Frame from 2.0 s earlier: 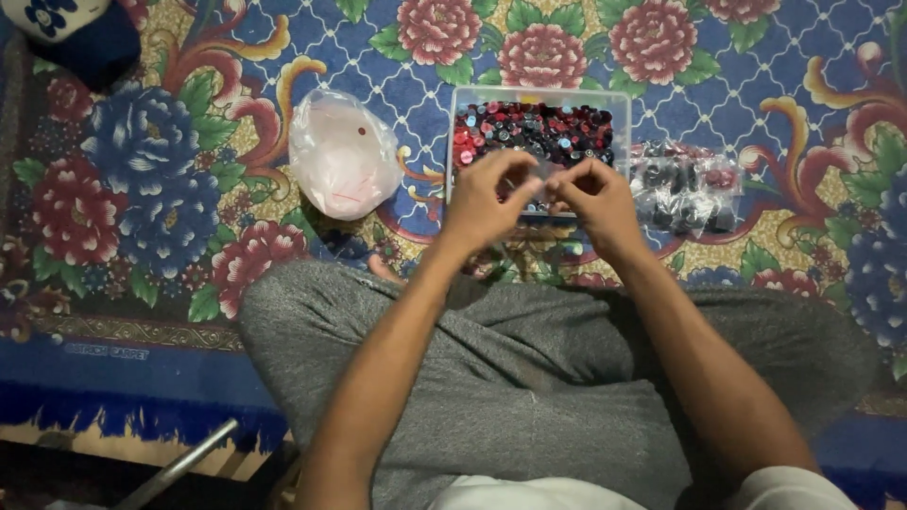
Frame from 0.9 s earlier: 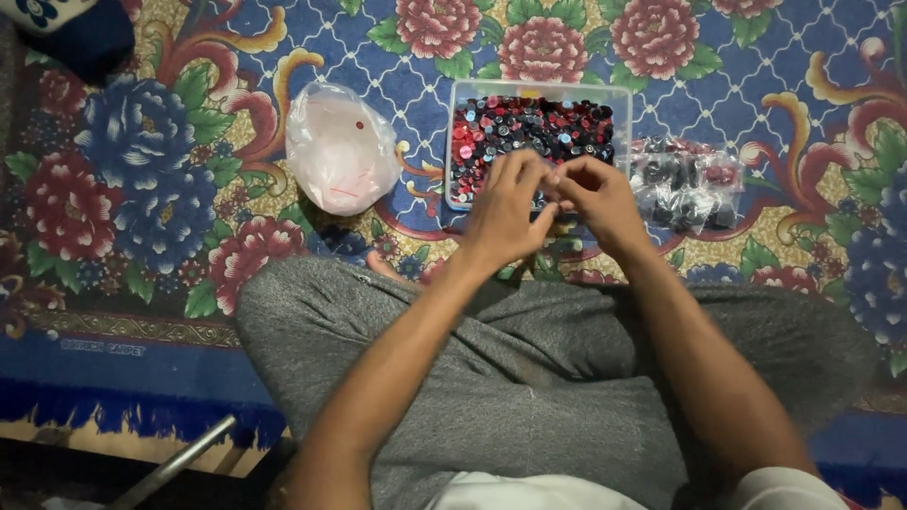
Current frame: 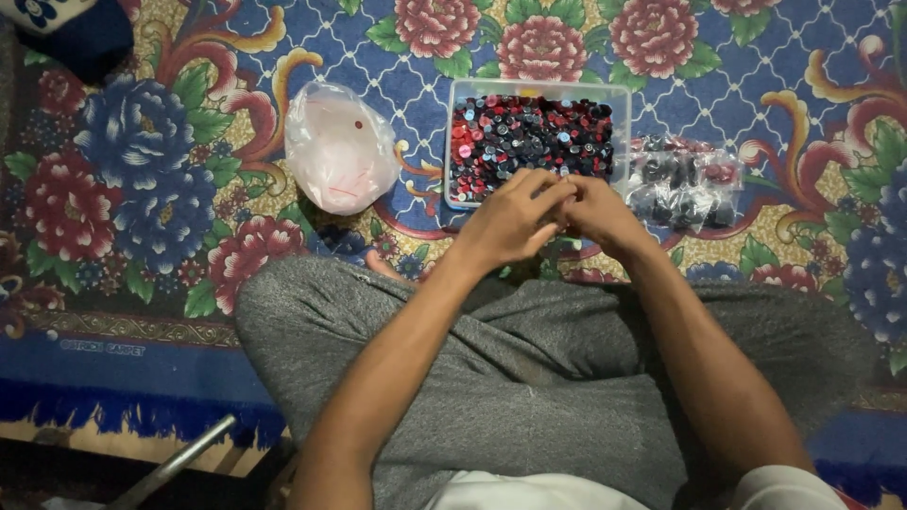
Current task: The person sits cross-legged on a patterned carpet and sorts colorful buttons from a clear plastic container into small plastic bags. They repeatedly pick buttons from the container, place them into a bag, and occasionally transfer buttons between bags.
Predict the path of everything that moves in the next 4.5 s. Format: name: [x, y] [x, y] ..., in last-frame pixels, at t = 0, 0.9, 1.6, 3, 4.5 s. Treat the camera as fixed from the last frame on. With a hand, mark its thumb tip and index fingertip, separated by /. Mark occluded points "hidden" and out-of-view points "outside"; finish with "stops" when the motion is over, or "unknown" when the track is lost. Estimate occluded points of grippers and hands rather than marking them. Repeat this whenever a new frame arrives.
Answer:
small clear plastic bag: [558, 207] [546, 206] [519, 175] [527, 187] [520, 172]
left hand: [554, 225]/[572, 188] [551, 223]/[559, 188] [530, 194]/[535, 155] [531, 205]/[540, 167] [523, 191]/[527, 150]
right hand: [562, 214]/[552, 206] [549, 204]/[549, 204] [566, 166]/[567, 166] [540, 189]/[535, 180] [556, 179]/[556, 172]

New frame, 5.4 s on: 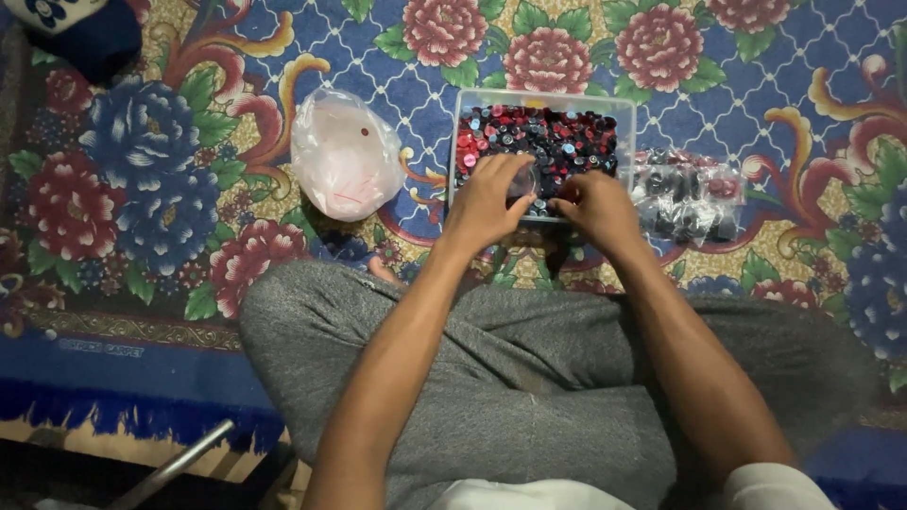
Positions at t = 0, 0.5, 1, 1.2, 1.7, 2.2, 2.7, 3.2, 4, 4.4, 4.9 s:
right hand: [553, 207]/[560, 203] [565, 192]/[568, 185] [548, 195]/[544, 187] [558, 177]/[557, 175] [553, 208]/[558, 203] [554, 187]/[556, 179] [562, 194]/[551, 177] [556, 201]/[551, 196] [553, 187]/[549, 179] [558, 205]/[549, 190] [553, 202]/[553, 194]

